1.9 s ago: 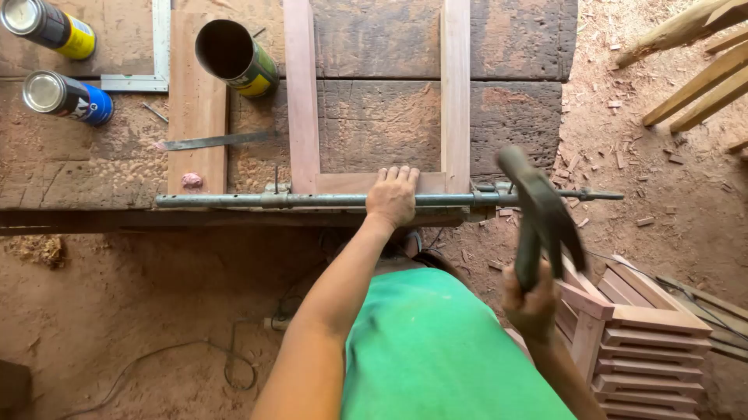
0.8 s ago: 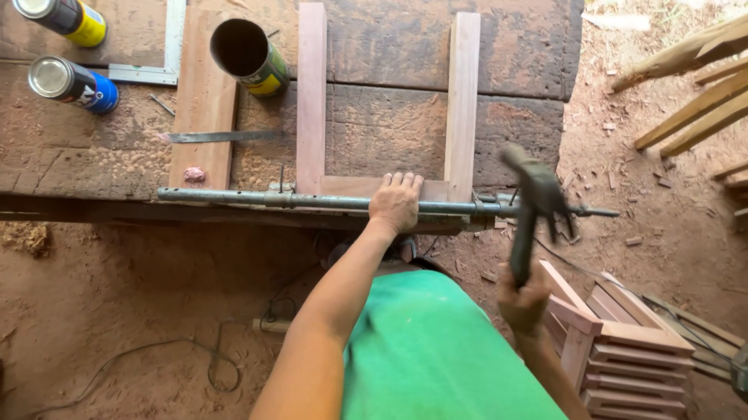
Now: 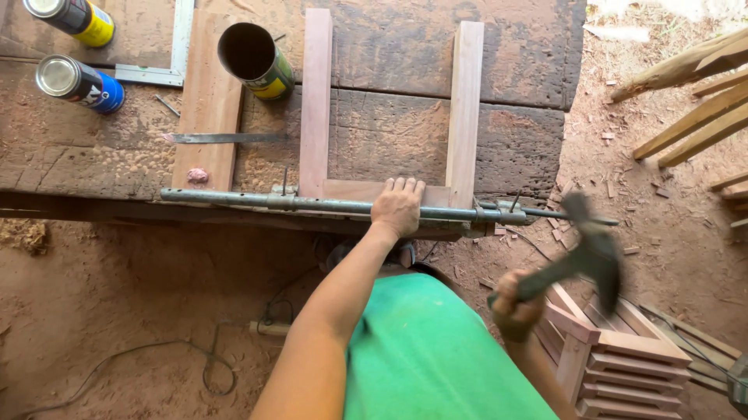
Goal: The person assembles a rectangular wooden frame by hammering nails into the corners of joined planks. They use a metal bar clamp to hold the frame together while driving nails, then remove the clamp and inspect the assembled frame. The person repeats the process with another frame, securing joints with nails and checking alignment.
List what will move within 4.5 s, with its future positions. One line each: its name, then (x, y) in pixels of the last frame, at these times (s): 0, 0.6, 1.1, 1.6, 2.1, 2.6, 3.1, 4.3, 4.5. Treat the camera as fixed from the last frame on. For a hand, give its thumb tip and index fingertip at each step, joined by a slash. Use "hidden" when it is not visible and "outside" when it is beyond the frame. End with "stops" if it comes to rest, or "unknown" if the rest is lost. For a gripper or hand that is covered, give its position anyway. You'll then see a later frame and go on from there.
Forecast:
claw hammer: (575, 264) (533, 233) (516, 221) (479, 219) (452, 67) (399, 80) stops
metal bar clamp: (389, 210) (389, 210) (389, 210) (389, 210) (389, 210) (389, 210) (365, 215) (407, 196) (408, 195)
U-shaped wooden frame: (385, 191) (385, 191) (385, 191) (385, 191) (385, 191) (385, 191) (376, 190) (397, 209) (398, 208)
left hand: (413, 202)/(418, 184) (414, 200)/(419, 184) (415, 198)/(420, 182) (414, 197)/(419, 182) (412, 210)/(422, 182) (388, 204)/(396, 179) (390, 222)/(391, 183) (384, 212)/(362, 199) (387, 211)/(362, 197)
right hand: (510, 280)/(512, 275) (494, 270)/(499, 273) (487, 265)/(496, 274) (469, 269)/(482, 279) (437, 144)/(460, 97) (450, 184)/(451, 181) (613, 199)/(596, 219) (631, 209)/(611, 196) (635, 196)/(608, 202)

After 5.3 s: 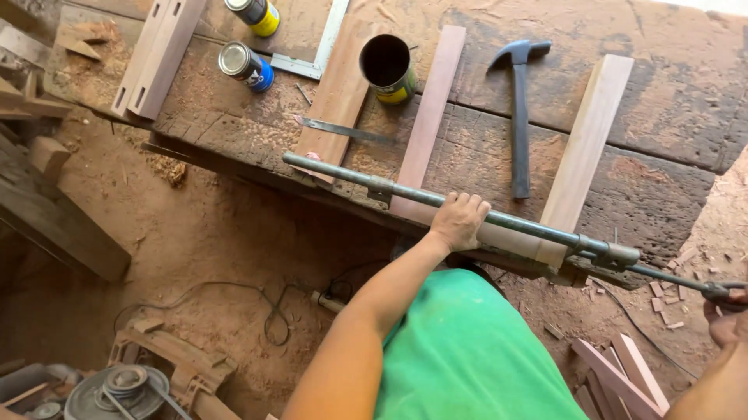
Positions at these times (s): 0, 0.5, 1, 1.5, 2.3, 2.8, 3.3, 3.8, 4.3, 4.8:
claw hammer: (520, 107) (520, 107) (520, 107) (520, 107) (523, 115) (499, 315) (482, 268) (475, 246) (459, 245) (469, 243)
metal bar clamp: (497, 218) (493, 213) (483, 207) (495, 189) stops
U-shaped wooden frame: (479, 232) (476, 229) (478, 204) stops
left hand: (475, 237)/(482, 207) (477, 234)/(485, 204) (446, 239)/(431, 209) (366, 245)/(347, 235) (285, 109)/(287, 104) (428, 58)/(427, 61) (428, 55)/(426, 54) (404, 36)/(411, 36) (382, 24)/(380, 16) (401, 217)/(405, 211)
right hand: (742, 280)/(740, 297) (715, 264)/(718, 282) outside (548, 153)/(565, 145) (511, 149)/(512, 162) (454, 335)/(465, 344) (439, 290)/(442, 303) (449, 277)/(453, 285) (436, 280)/(443, 285) (450, 281)/(453, 290)

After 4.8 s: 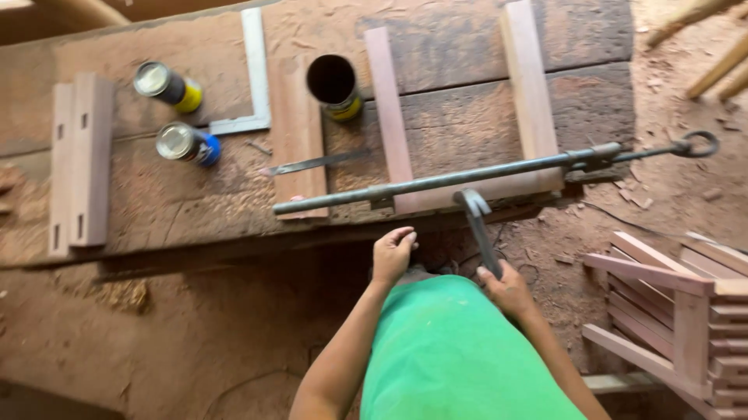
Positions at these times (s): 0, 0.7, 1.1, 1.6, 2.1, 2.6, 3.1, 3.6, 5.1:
claw hammer: (480, 231) (484, 229) (486, 227) (485, 231) (467, 229) (461, 224) (450, 226) (543, 260) (441, 223)
small steel nail: (411, 234) (405, 200) (405, 201) (407, 202) (408, 204) (407, 204) hidden hidden hidden
left hand: (410, 237)/(411, 230) (409, 201)/(409, 198) (411, 202)/(411, 198) (412, 202)/(412, 198) (414, 203)/(414, 199) (413, 203)/(413, 198) (400, 214)/(386, 172) (395, 210)/(385, 173) (394, 211)/(384, 173)
right hand: (481, 272)/(487, 278) (484, 268)/(489, 282) (486, 264)/(490, 282) (486, 286)/(491, 276) (482, 279)/(490, 272) (472, 270)/(482, 266) (473, 270)/(484, 265) (514, 291)/(508, 265) (465, 262)/(474, 269)

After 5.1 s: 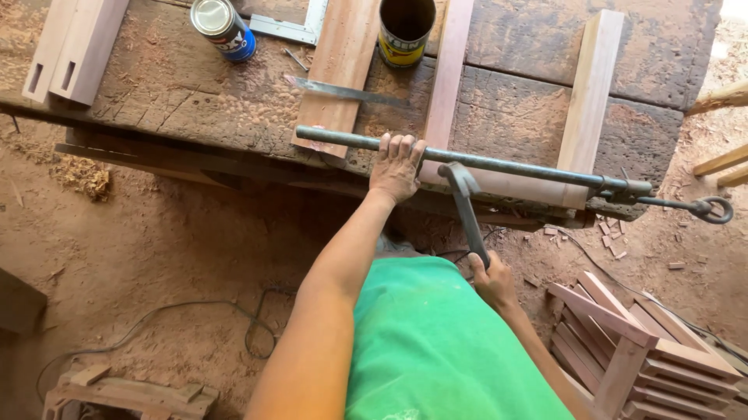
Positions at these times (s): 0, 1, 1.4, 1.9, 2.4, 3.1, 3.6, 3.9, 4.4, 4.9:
claw hammer: (465, 210) (607, 309) (481, 213) (465, 207) (475, 208) (459, 209) (492, 213) (491, 208) (471, 230) (523, 238)
right hand: (466, 257)/(471, 266) (526, 296)/(524, 271) (478, 267)/(482, 267) (466, 255)/(476, 263) (466, 253)/(477, 259) (463, 252)/(474, 264) (482, 259)/(481, 263) (483, 262)/(486, 276) (475, 281)/(482, 287) (517, 267)/(505, 279)

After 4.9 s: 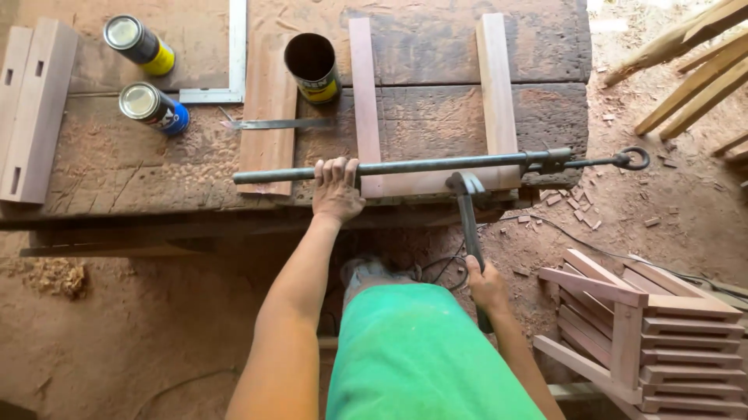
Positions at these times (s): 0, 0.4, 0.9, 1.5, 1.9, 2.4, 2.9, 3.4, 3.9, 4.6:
claw hammer: (470, 229) (477, 225) (478, 235) (465, 245) (460, 233) (460, 238) (455, 229) (548, 244) (565, 239) (538, 217)
small steel nail: hidden hidden hidden hidden hidden hidden (380, 78) (484, 184) (478, 176) (473, 179)
left hand: (358, 196)/(354, 160) (381, 205)/(356, 158) (325, 73)/(327, 79) (335, 89)/(328, 91) (323, 87)/(319, 95) (313, 72)/(312, 76) (373, 84)/(382, 73) (482, 189)/(482, 185) (483, 178)/(478, 176) (478, 181)/(477, 178)
right hand: (471, 257)/(467, 271) (479, 257)/(475, 268) (473, 265)/(467, 275) (460, 283)/(451, 292) (456, 268)/(448, 278) (456, 275)/(448, 285) (463, 268)/(458, 279) (548, 289)/(543, 297) (571, 286)/(564, 290) (554, 266)/(552, 266)

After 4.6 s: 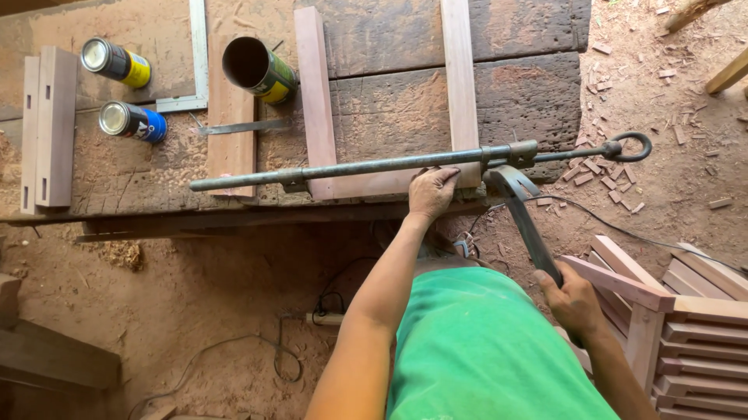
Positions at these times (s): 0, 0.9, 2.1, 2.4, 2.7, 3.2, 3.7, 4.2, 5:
claw hammer: (524, 219) (516, 206) (641, 209) (515, 213) (583, 191) (525, 199) (514, 209) (668, 297) (521, 202)
left hand: (458, 177)/(458, 173) (460, 175)/(461, 172) (448, 185)/(430, 152) (420, 171)/(429, 148) (424, 170)/(429, 147) (441, 186)/(434, 145) (437, 183)/(436, 147) (428, 167)/(433, 144) (439, 183)/(440, 143)
right hand: (534, 277)/(536, 275) (529, 264)/(534, 258) (582, 287)/(582, 264) (529, 262)/(532, 261) (565, 266)/(566, 265) (523, 258)/(532, 261) (513, 255)/(528, 265) (577, 297)/(575, 268) (517, 260)/(531, 262)

